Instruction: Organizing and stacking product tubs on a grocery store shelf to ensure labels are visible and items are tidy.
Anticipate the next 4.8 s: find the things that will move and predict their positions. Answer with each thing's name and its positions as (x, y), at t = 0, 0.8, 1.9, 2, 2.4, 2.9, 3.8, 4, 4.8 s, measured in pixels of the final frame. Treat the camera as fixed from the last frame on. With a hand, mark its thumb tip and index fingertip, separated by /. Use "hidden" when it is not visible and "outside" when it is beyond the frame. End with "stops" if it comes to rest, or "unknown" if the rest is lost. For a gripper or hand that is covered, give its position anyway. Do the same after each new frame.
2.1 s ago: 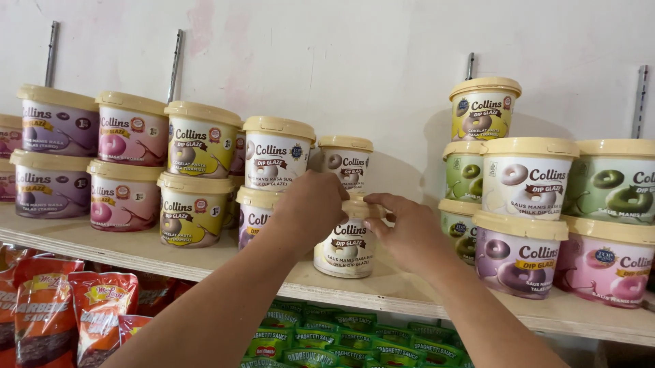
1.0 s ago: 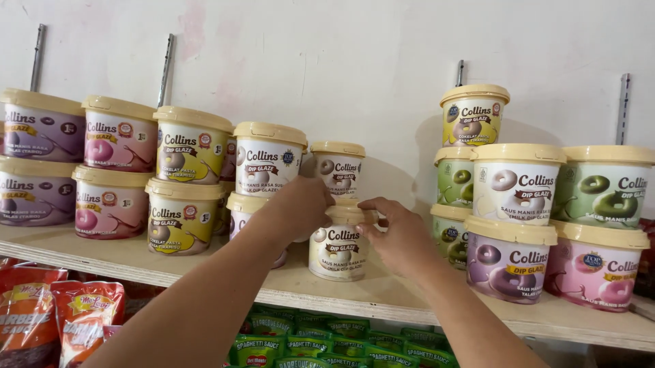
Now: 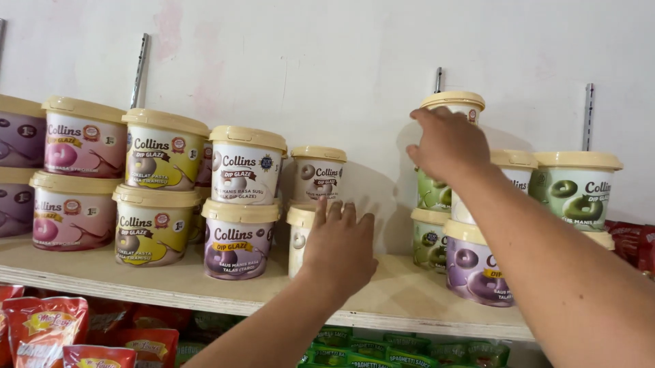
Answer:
small white milk glaze tub: (304, 243) (304, 243) (304, 243) (304, 243) (304, 243) (304, 243) (304, 243) (304, 243) (311, 256)
small yellow tiramisu glaze tub: (455, 114) (433, 129) (443, 121) (445, 111) (415, 95) (344, 139) (312, 172) (310, 171) (317, 175)
left hand: (369, 261)/(363, 218) (384, 213)/(379, 180) (371, 228)/(356, 210) (374, 227)/(357, 210) (364, 235)/(348, 205) (330, 240)/(300, 212) (325, 207)/(295, 199) (332, 208)/(298, 202) (339, 206)/(298, 203)
right hand: (414, 149)/(415, 118) (443, 123)/(444, 95) (446, 100)/(463, 88) (450, 93)/(467, 78) (425, 77)/(442, 59) (355, 118)/(371, 102) (321, 154)/(332, 135) (320, 155)/(329, 135) (305, 232)/(344, 208)

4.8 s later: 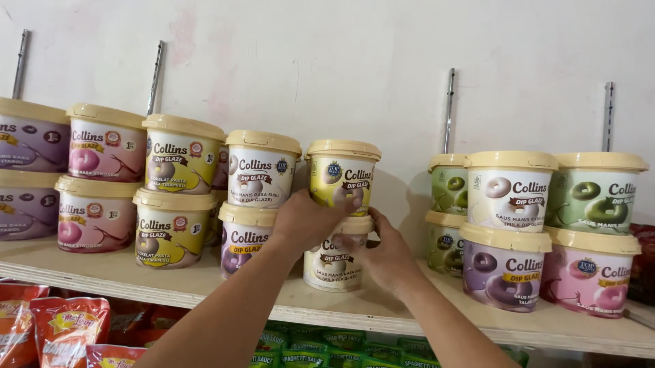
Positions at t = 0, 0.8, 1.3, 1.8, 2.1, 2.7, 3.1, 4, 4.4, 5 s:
small yellow tiramisu glaze tub: (342, 177) (360, 182) stops
stack of two green glaze tubs: (448, 217) (448, 217) (448, 217) (448, 217) (448, 217) (460, 209) (458, 212) (449, 221) (435, 223) (423, 217)
stack of white and purple glaze tubs: (507, 231) (507, 231) (520, 235) (520, 235) (524, 236) (517, 231) (524, 236) stops
left hand: (365, 208)/(320, 205) (406, 220)/(353, 161) (527, 285)/(459, 225) (518, 286)/(458, 224) (463, 265)/(451, 229) (454, 227)/(454, 219) (449, 226)/(446, 218) (418, 226)/(414, 215) (414, 224)/(410, 224) (408, 238)/(406, 217)
right hand: (331, 234)/(366, 210) (440, 227)/(457, 196) (523, 254)/(559, 230) (514, 270)/(562, 232) (513, 282)/(570, 233) (493, 273)/(561, 219) (480, 272)/(485, 226) (425, 278)/(469, 239) (420, 276)/(444, 245) (427, 275)/(434, 262)

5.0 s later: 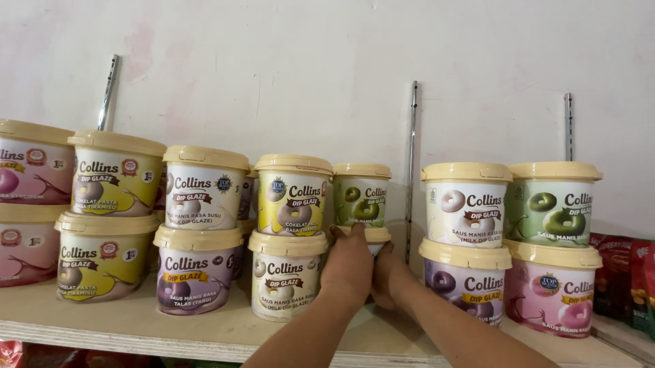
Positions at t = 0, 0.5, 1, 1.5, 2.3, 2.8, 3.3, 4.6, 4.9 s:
stack of two green glaze tubs: (361, 229) (357, 230) (356, 228) (384, 235) (384, 235) (384, 235) (384, 235) hidden hidden
stack of white and purple glaze tubs: (466, 246) (466, 246) (466, 246) (466, 246) (460, 249) (408, 244) (383, 246) (384, 243) (379, 243)
left hand: (357, 251)/(356, 229) (372, 248)/(355, 228) (356, 264)/(362, 232) (431, 245)/(399, 222) (478, 300)/(411, 233) (418, 294)/(367, 230) (390, 293)/(338, 234) (391, 294)/(345, 231) (388, 294)/(342, 242)
right hand: (383, 289)/(391, 274) (365, 273)/(391, 245) (374, 284)/(386, 239) (436, 267)/(428, 231) (467, 313)/(504, 255) (406, 315)/(449, 254) (396, 318)/(429, 248) (394, 316)/(433, 251) (429, 298)/(468, 240)

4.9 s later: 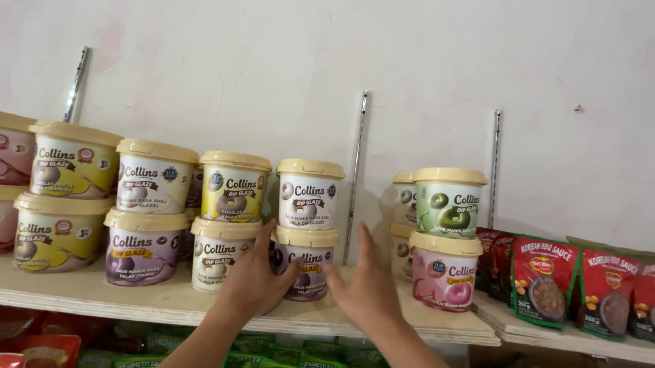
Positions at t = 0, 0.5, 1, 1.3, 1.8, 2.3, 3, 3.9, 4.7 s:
stack of two white glaze tubs: (403, 227) (403, 227) (406, 218) (407, 218) (404, 220) (368, 219) (361, 220) (356, 216) (356, 216)
stack of green and pink glaze tubs: (447, 239) (440, 235) (446, 234) (448, 231) (450, 233) (440, 233) (437, 236) (405, 234) (382, 232)
left hand: (298, 266)/(268, 224) (355, 268)/(353, 253) (405, 242)/(393, 204) (412, 242)/(391, 211) (410, 236)/(389, 216) (382, 245)/(345, 214) (371, 246)/(335, 212) (406, 245)/(385, 234) (377, 244)/(354, 230)
right hand: (331, 270)/(369, 225) (409, 265)/(475, 230) (421, 270)/(481, 230) (420, 266)/(483, 227) (423, 267)/(486, 226) (412, 270)/(486, 233) (409, 273)/(481, 244) (379, 277)/(421, 266) (359, 277)/(400, 255)

